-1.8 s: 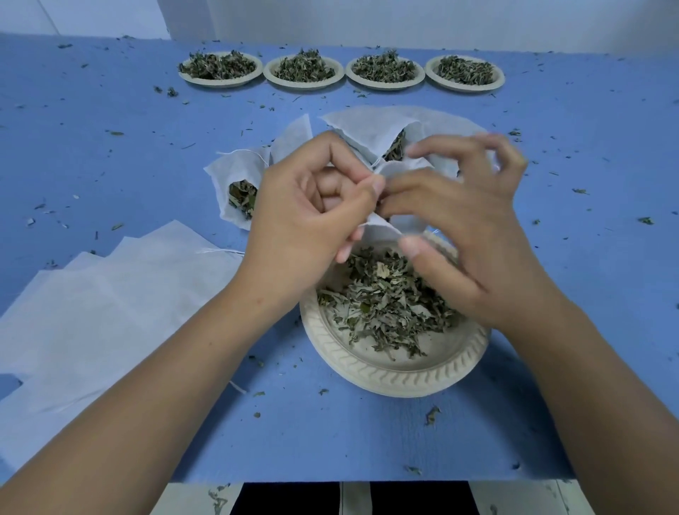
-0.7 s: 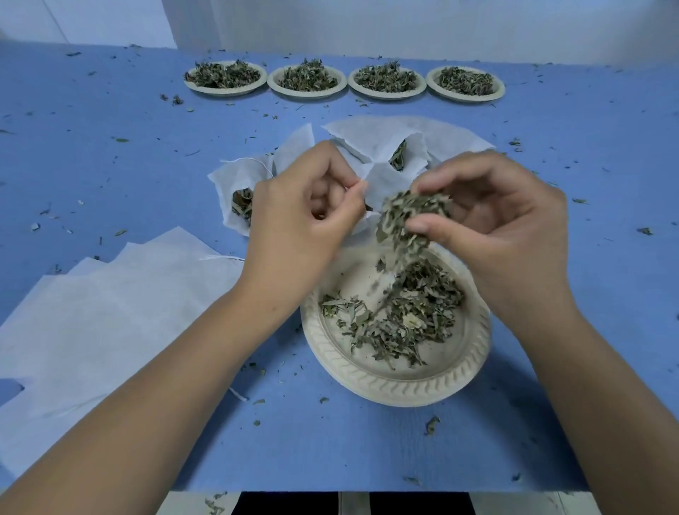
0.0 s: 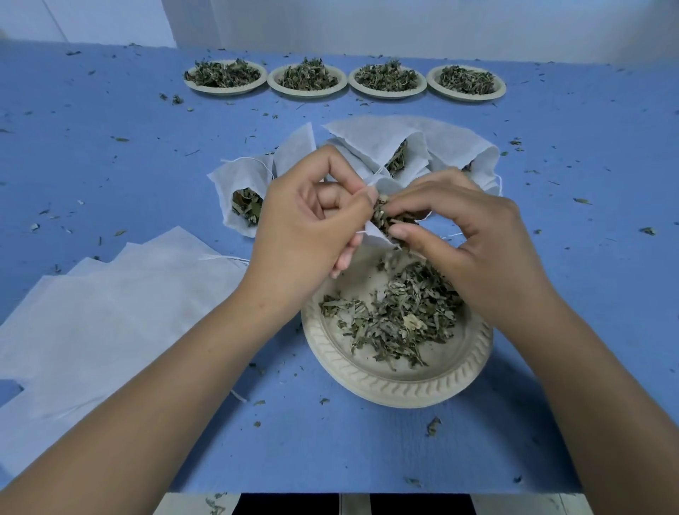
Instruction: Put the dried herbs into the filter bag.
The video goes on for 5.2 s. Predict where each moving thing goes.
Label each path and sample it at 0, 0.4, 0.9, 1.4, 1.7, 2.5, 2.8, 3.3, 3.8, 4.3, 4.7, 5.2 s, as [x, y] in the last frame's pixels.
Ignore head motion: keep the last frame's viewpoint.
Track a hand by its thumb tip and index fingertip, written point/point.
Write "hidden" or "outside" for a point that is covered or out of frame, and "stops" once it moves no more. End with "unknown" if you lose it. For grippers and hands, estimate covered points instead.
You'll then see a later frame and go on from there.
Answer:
white drawstring filter bag: [380, 212] [381, 216] [391, 219] [375, 202] [371, 196] [376, 200] [383, 210] [380, 224] [388, 236] [380, 213] [392, 241] [392, 232]
bunch of dried herbs: [393, 216] [396, 221] [399, 219] [399, 311] [379, 296] [397, 274] [432, 196] [396, 224] [405, 245] [387, 210] [398, 231] [389, 312]
left hand: [370, 188]/[359, 205] [371, 189]/[360, 206] [383, 199]/[370, 214] [356, 168]/[340, 188] [346, 162]/[330, 183] [355, 172]/[342, 191] [372, 186]/[361, 203] [375, 185]/[362, 203] [386, 200]/[373, 214] [371, 186]/[357, 204] [387, 202]/[374, 216] [388, 200]/[376, 215]
right hand: [388, 224]/[382, 211] [393, 235]/[381, 201] [392, 218]/[388, 212] [495, 163]/[453, 241] [380, 285]/[389, 302] [397, 282]/[393, 266] [438, 212]/[454, 187] [394, 233]/[381, 213] [413, 241]/[383, 219] [390, 229]/[387, 212] [390, 232]/[385, 220] [404, 215]/[376, 256]

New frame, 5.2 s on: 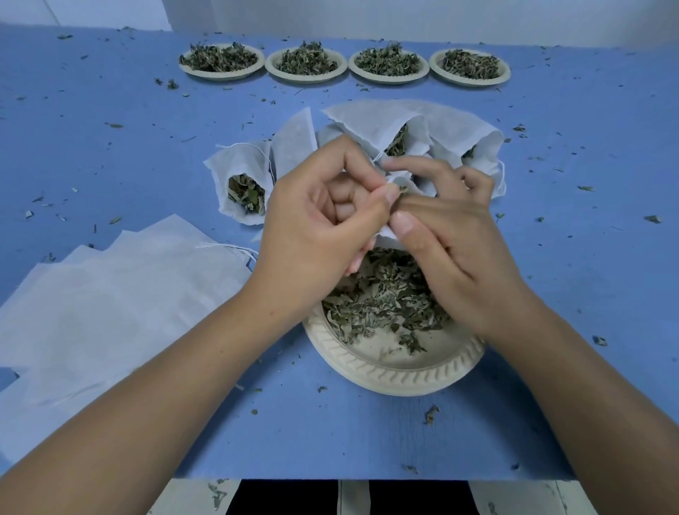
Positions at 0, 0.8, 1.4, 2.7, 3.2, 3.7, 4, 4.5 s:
white drawstring filter bag: [390, 218] [370, 162] [379, 178] [387, 204] [387, 214] [368, 184] [373, 188] [380, 189]
bunch of dried herbs: [387, 299] [386, 289] [376, 313] [403, 216] [393, 222] [417, 304] [352, 320] [382, 269]
left hand: [387, 184]/[374, 199] [339, 132]/[327, 152] [351, 156]/[344, 175] [372, 173]/[361, 190] [376, 178]/[365, 194] [340, 147]/[330, 168] [340, 146]/[330, 167] [358, 158]/[345, 178]
right hand: [403, 200]/[375, 243] [365, 319]/[357, 259] [356, 336]/[329, 308] [390, 229]/[396, 193] [386, 222]/[376, 211] [383, 263]/[416, 255] [347, 344]/[315, 305] [374, 270]/[378, 258]

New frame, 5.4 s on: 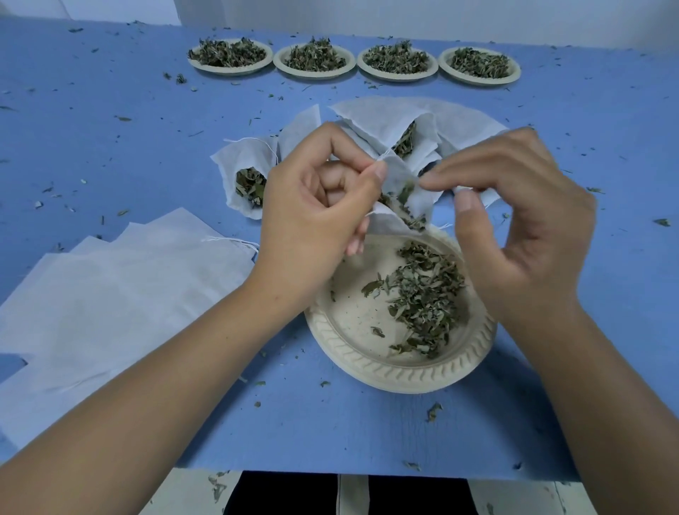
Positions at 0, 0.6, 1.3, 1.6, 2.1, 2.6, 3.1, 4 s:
white drawstring filter bag: [393, 196] [381, 189] [372, 171] [371, 173] [391, 199] [381, 196] [399, 222] [387, 190]
bunch of dried herbs: [422, 297] [422, 297] [394, 296] [390, 264] [425, 191] [405, 199] [409, 214] [419, 315]
left hand: [379, 162]/[367, 182] [360, 149]/[350, 170] [333, 134]/[325, 158] [336, 136]/[328, 158] [385, 172]/[373, 190] [369, 157]/[356, 177] [398, 188]/[389, 202] [370, 157]/[357, 177]
right hand: [454, 183]/[420, 182] [399, 218]/[433, 286] [365, 310]/[363, 303] [381, 277]/[373, 251] [415, 194]/[455, 179] [394, 228]/[383, 184] [405, 210]/[411, 231] [449, 197]/[411, 214]

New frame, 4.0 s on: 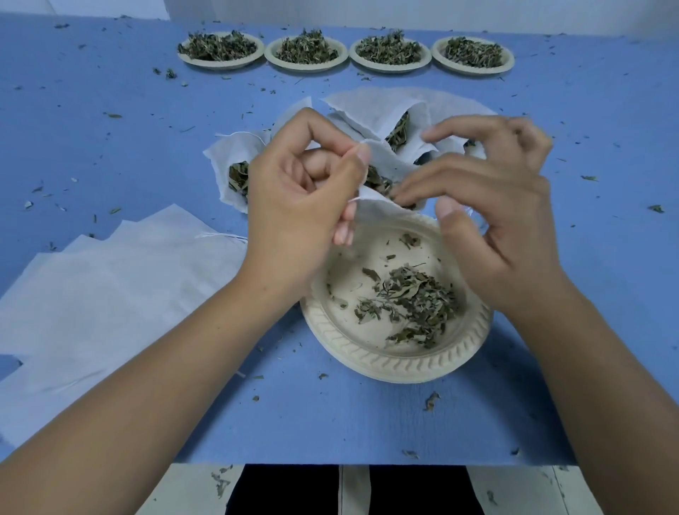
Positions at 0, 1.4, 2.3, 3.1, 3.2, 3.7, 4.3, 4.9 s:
white drawstring filter bag: [380, 181] [375, 177] [377, 175] [390, 196] [390, 197] [392, 193] [382, 178] [384, 185]
bunch of dried herbs: [414, 305] [414, 305] [421, 223] [401, 198] [397, 205] [399, 199] [386, 184] [387, 191]
left hand: [362, 148]/[349, 167] [348, 144]/[339, 164] [351, 145]/[341, 166] [381, 173]/[373, 186] [381, 173]/[373, 186] [377, 166]/[366, 183] [356, 145]/[344, 166] [365, 152]/[357, 173]
right hand: [442, 186]/[405, 204] [402, 231]/[392, 263] [419, 233]/[416, 205] [418, 195]/[405, 177] [414, 200]/[400, 195] [423, 191]/[421, 192] [400, 211]/[411, 182] [435, 193]/[391, 180]

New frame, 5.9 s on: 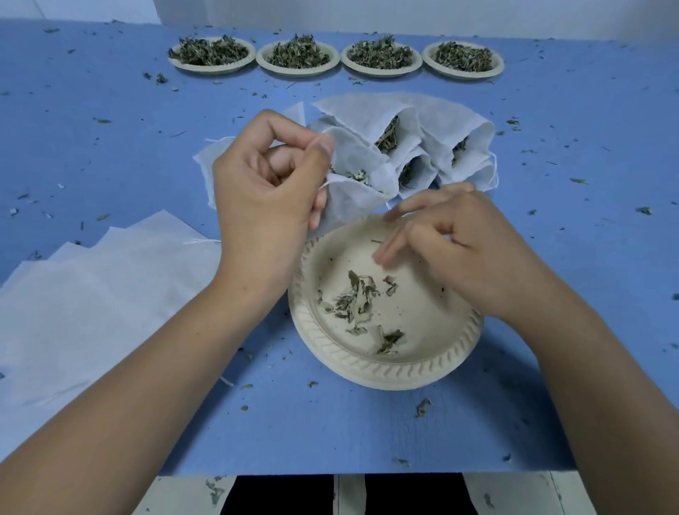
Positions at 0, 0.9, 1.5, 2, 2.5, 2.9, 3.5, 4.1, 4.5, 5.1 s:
white drawstring filter bag: [353, 178] [355, 180] [356, 181] [357, 181] [357, 181] [366, 190] [378, 202] [368, 201] [382, 219] [367, 190]
bunch of dried herbs: [358, 303] [363, 318] [350, 328] [334, 324] [342, 328] [443, 176] [383, 202] [375, 201] [372, 198] [368, 194]
left hand: [322, 138]/[315, 159] [321, 140]/[313, 159] [324, 141]/[317, 163] [326, 141]/[318, 163] [326, 141]/[315, 164] [342, 151]/[333, 174] [369, 169]/[355, 190] [359, 161]/[347, 184] [378, 180]/[368, 194] [341, 156]/[330, 175]
right hand: [409, 230]/[383, 267] [373, 267]/[361, 298] [377, 315]/[393, 356] [345, 349]/[311, 318] [355, 331]/[337, 332] [400, 212]/[414, 193] [386, 220]/[395, 216] [370, 221]/[376, 202] [387, 209]/[377, 223] [392, 235]/[399, 276]

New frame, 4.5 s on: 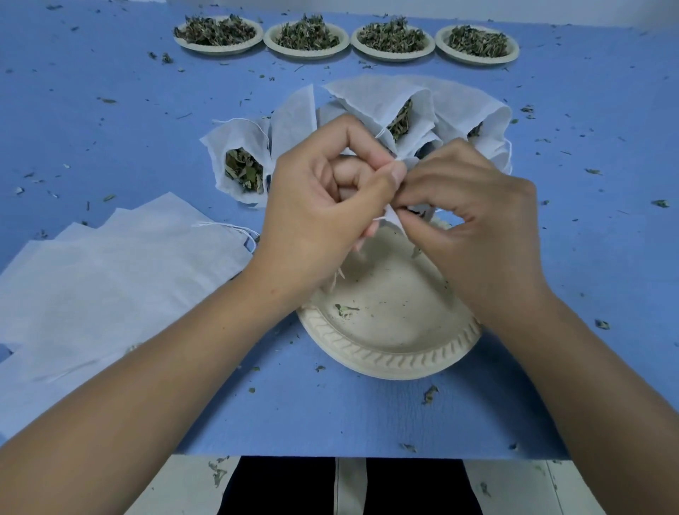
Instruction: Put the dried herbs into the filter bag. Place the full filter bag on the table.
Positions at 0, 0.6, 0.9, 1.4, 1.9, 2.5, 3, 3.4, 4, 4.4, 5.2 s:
white drawstring filter bag: [395, 202] [380, 172] [380, 171] [384, 172] [384, 173] [387, 181] [384, 156] [332, 102] [319, 138] stops
bunch of dried herbs: [385, 181] [381, 176] [378, 174] [382, 176] [382, 176] [400, 193] [371, 176] [352, 165] [330, 151] [330, 151] hidden
left hand: [392, 162]/[382, 176] [354, 136]/[343, 156] [351, 134]/[340, 153] [357, 139]/[346, 159] [360, 140]/[349, 158] [377, 143]/[365, 163] [399, 126]/[381, 145] [308, 94]/[306, 104] [342, 10]/[308, 41] [440, 41]/[419, 44] [457, 34]/[449, 41]
right hand: [399, 193]/[389, 207] [402, 221]/[409, 263] [373, 228]/[363, 257] [339, 326]/[336, 306] [349, 319]/[357, 326] [396, 192]/[369, 181] [404, 202]/[406, 196] [363, 136]/[331, 90] [409, 60]/[375, 40] outside/[496, 20] [473, 72]/[466, 69]

